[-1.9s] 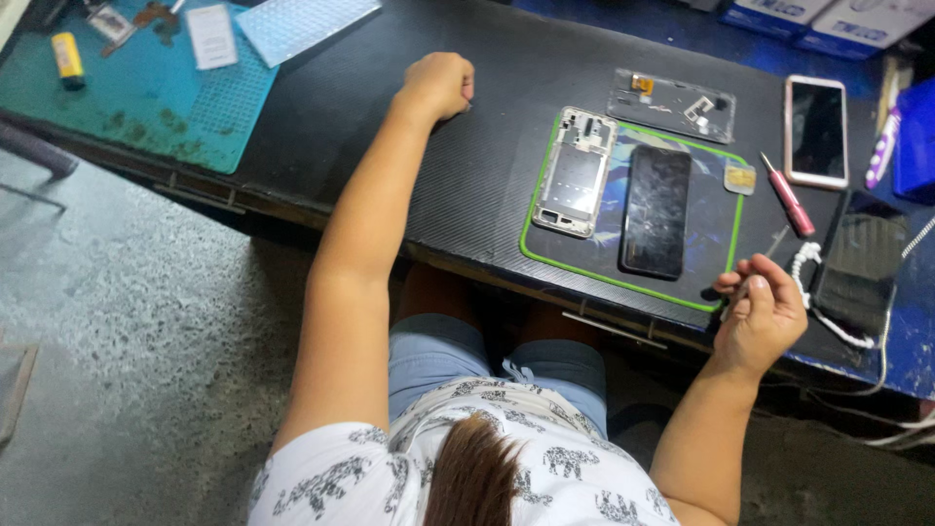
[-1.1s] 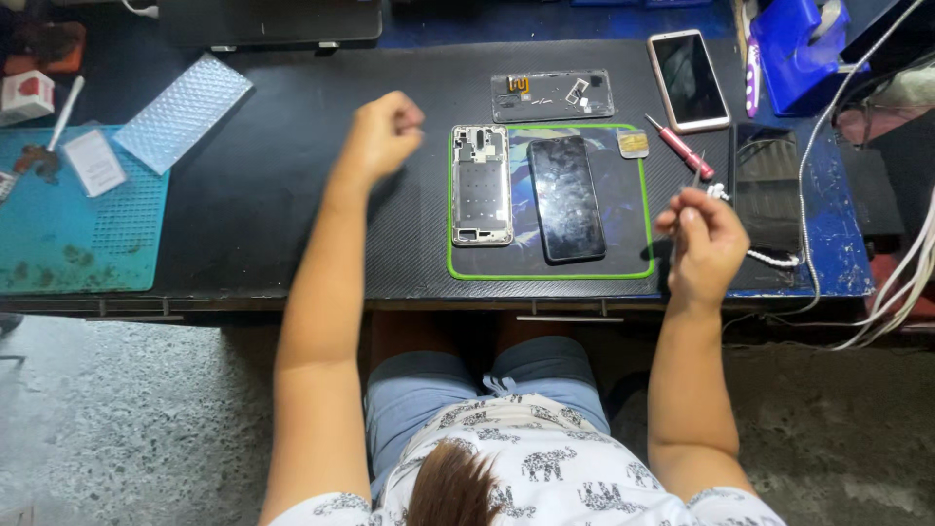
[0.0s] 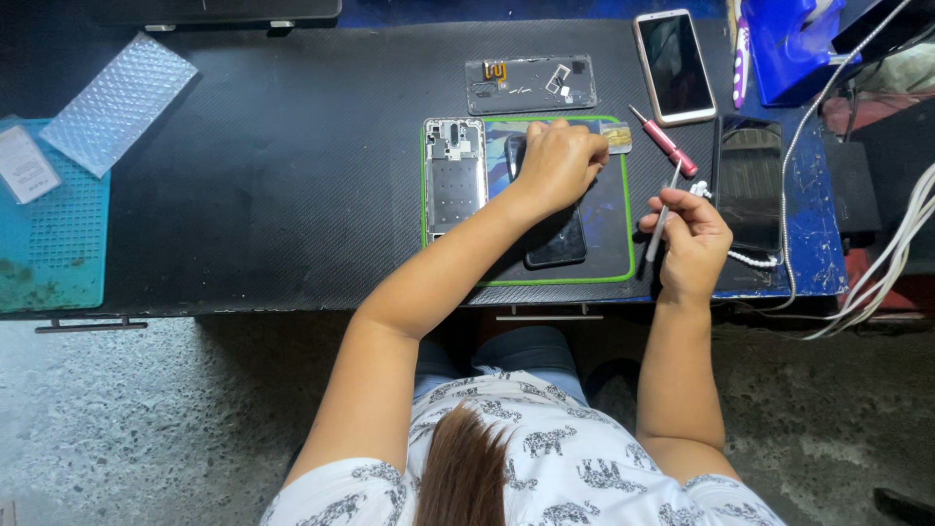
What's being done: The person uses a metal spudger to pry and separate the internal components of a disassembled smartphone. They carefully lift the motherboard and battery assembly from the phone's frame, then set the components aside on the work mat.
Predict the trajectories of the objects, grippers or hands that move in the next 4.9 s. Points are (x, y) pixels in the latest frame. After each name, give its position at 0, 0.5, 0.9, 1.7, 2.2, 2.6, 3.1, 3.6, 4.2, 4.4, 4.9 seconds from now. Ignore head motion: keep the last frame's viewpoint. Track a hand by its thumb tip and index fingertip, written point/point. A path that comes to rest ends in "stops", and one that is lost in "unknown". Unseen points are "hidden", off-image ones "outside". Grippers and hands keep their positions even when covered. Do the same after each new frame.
black smartphone with exposed battery and motherboard: (555, 226) (555, 226) (555, 226) (553, 145) (514, 89) (527, 123) (500, 132) stops
thin metal spudger tool: (663, 212) (681, 216) (637, 218) (688, 203) (620, 118) (674, 111) (625, 120) (613, 125) (606, 129) (612, 120) (604, 125)
left hand: (597, 164)/(597, 165) (595, 169)/(598, 151) (523, 210)/(528, 185) (523, 191)/(531, 155) (518, 121)/(554, 123) (531, 142)/(542, 143) (525, 131)/(536, 135) (532, 135)/(538, 138) (533, 134)/(540, 135) (531, 133)/(539, 134) (526, 129)/(533, 123)
right hand: (668, 209)/(665, 192) (667, 204)/(669, 198) (633, 207)/(620, 193) (671, 184)/(658, 167) (584, 120)/(607, 82) (666, 96)/(653, 118) (613, 118)/(609, 107) (588, 124)/(587, 117) (582, 124)/(578, 119) (591, 117)/(591, 112) (585, 122)/(583, 114)

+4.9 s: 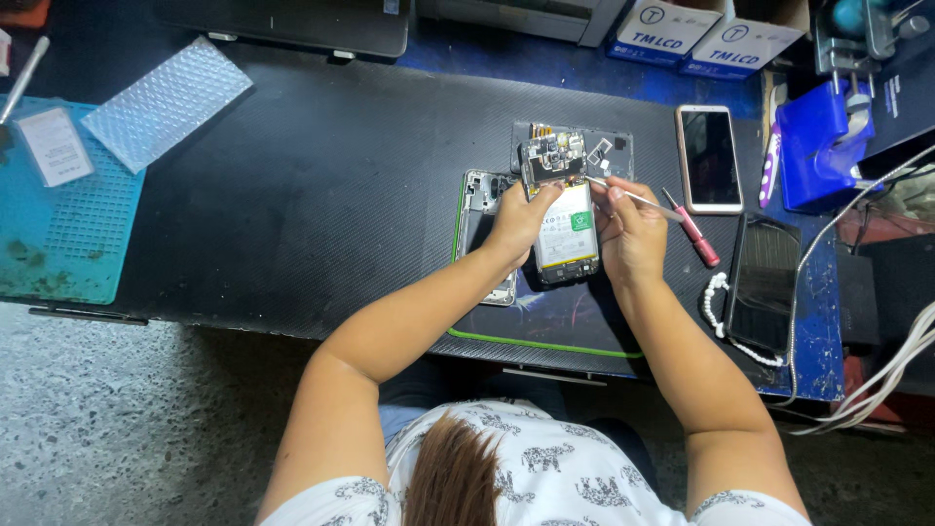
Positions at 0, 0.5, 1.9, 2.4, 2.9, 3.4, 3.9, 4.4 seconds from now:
black smartphone with exposed battery and motherboard: (561, 207) (563, 208) (567, 231) (567, 238) stops
thin metal spudger tool: (633, 197) (632, 200) (691, 167) (689, 169) (683, 168) (681, 166) (677, 173) (682, 162)
left hand: (558, 187)/(564, 183) (559, 186)/(567, 184) (576, 217)/(577, 203) (577, 221)/(581, 210) stops
right hand: (616, 191)/(614, 184) (614, 191)/(612, 182) (666, 163)/(665, 165) (658, 167)/(656, 169) (651, 175)/(652, 174) (657, 173)/(653, 174) (645, 175)/(644, 173) (647, 170)/(650, 169)

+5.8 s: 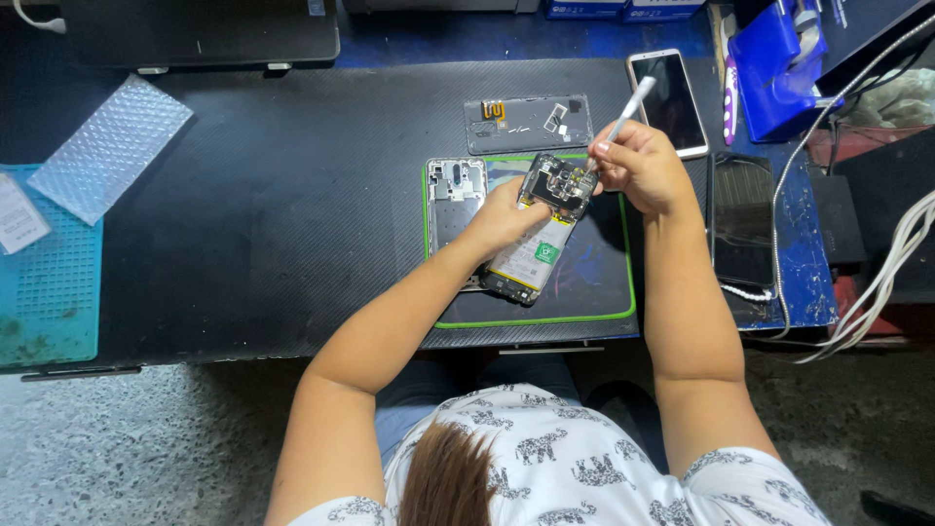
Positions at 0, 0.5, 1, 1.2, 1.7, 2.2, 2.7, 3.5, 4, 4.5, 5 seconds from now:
black smartphone with exposed battery and motherboard: (538, 228) (539, 228) (535, 225) (536, 225) (538, 235) (537, 237) (538, 234) (533, 249) stops
thin metal spudger tool: (621, 121) (637, 116) (631, 123) (605, 145) (615, 125) (615, 120) (651, 104) (610, 147) (623, 178) (598, 188) (609, 174)
left hand: (547, 211)/(549, 198) (546, 209)/(545, 195) (544, 206)/(543, 193) (541, 205)/(541, 198) (548, 215)/(544, 193) (550, 217)/(549, 200) (549, 216)/(547, 196) (547, 237)/(539, 207) stops
right hand: (600, 143)/(597, 148) (611, 131)/(611, 134) (601, 136)/(604, 140) (585, 152)/(590, 153) (591, 150)/(589, 144) (594, 147)/(593, 146) (627, 139)/(636, 107) (590, 147)/(590, 150) (589, 178)/(602, 175) (576, 190)/(578, 189) (585, 179)/(596, 177)

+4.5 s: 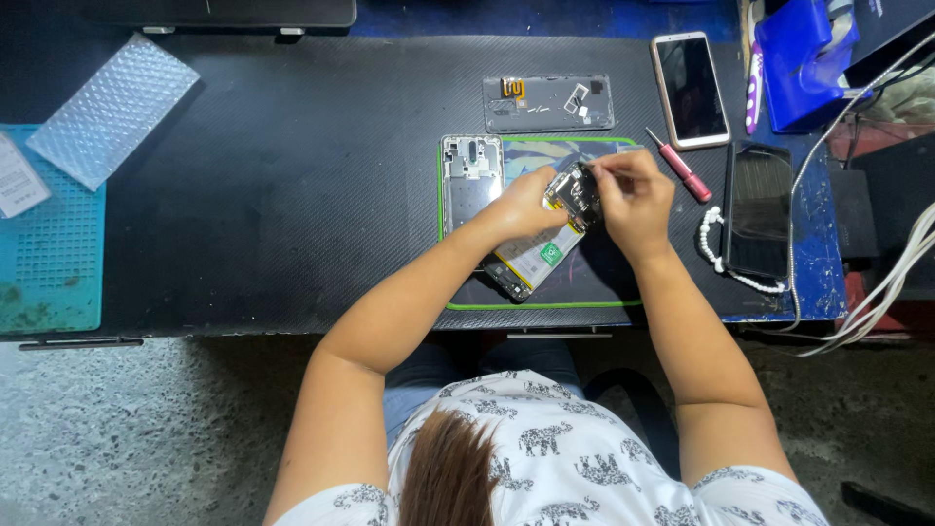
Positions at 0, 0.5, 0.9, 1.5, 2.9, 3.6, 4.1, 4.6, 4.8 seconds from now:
thin metal spudger tool: (621, 168) (633, 153) (636, 152) (665, 146) (648, 179) (639, 193) (633, 156) (663, 143) (658, 154)
left hand: (565, 215)/(560, 186) (566, 217)/(558, 192) (572, 223)/(564, 194) (560, 230)/(571, 202) (561, 231)/(571, 183) (561, 232)/(571, 186) (567, 231)/(576, 174) stops
right hand: (598, 169)/(600, 167) (607, 157)/(619, 156) (618, 155)/(626, 149) (670, 174)/(689, 120) (618, 187)/(622, 185) (610, 197)/(616, 192) (611, 179)/(614, 170) (636, 163)/(638, 152) (663, 179)/(663, 145)

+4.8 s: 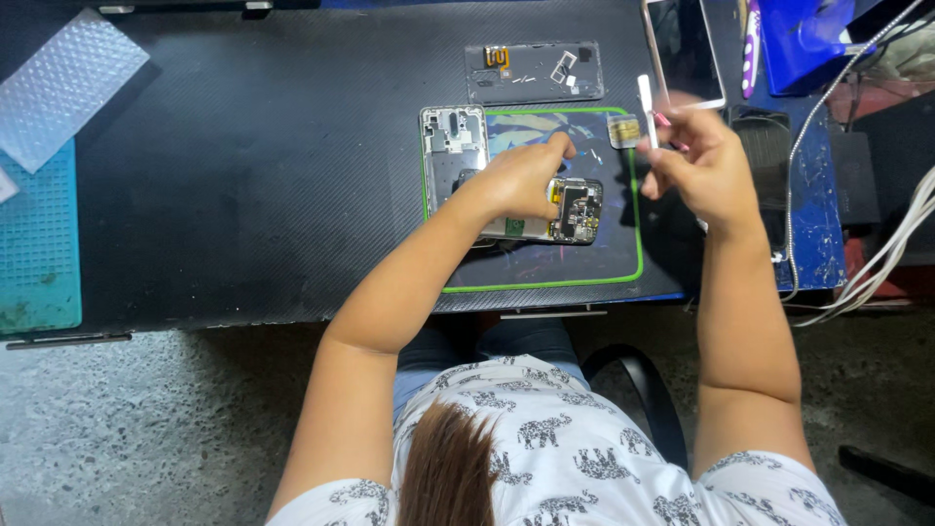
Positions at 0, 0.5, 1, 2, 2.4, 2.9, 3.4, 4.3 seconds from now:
thin metal spudger tool: (650, 129) (637, 146) (672, 157) (654, 170) (643, 173) (636, 158) (629, 139) (607, 131)
left hand: (554, 214)/(566, 152) (554, 216)/(570, 152) (566, 239)/(571, 168) (558, 246)/(570, 177) (558, 246)/(570, 178) (559, 245)/(573, 176) (559, 248)/(576, 179) (560, 247)/(584, 185)
right hand: (655, 155)/(655, 118) (632, 151)/(629, 140) (641, 165)/(643, 156) (622, 180)/(629, 173) (619, 181)/(621, 176) (616, 170)/(624, 162) (610, 163)/(611, 156) (600, 159)/(597, 158)

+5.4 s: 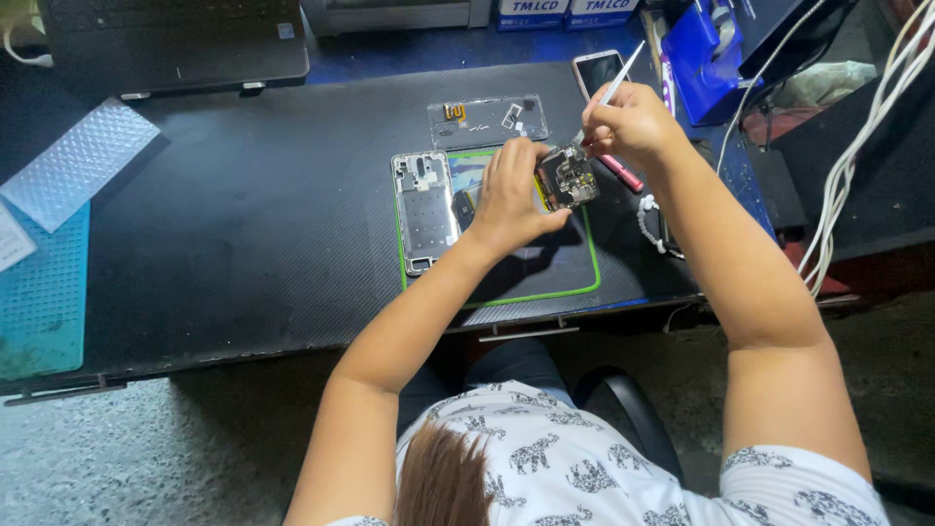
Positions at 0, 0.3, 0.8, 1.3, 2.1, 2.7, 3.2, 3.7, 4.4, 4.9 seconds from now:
black smartphone with exposed battery and motherboard: (535, 193) (528, 191) (525, 190) (524, 193) (517, 201) (519, 210) (516, 212) (506, 209) (507, 190) (516, 207)
thin metal spudger tool: (611, 92) (600, 94) (596, 103) (598, 120) (600, 134) (597, 138) (605, 126) (579, 159) (569, 113) (559, 179)
left hand: (563, 211)/(546, 152) (565, 203)/(552, 139) (561, 204)/(548, 142) (563, 207)/(550, 148) (528, 229)/(530, 161) (526, 206)/(525, 171) (515, 168)/(510, 168) (485, 175)/(483, 178) (533, 167)/(483, 127) (540, 195)/(508, 145)
right hand: (590, 116)/(591, 116) (581, 116)/(582, 116) (580, 125)/(579, 126) (583, 134)/(580, 133) (583, 142)/(585, 140) (579, 146)/(580, 144) (589, 132)/(586, 131) (577, 167)/(566, 173) (554, 134)/(550, 138) (562, 175)/(518, 131)

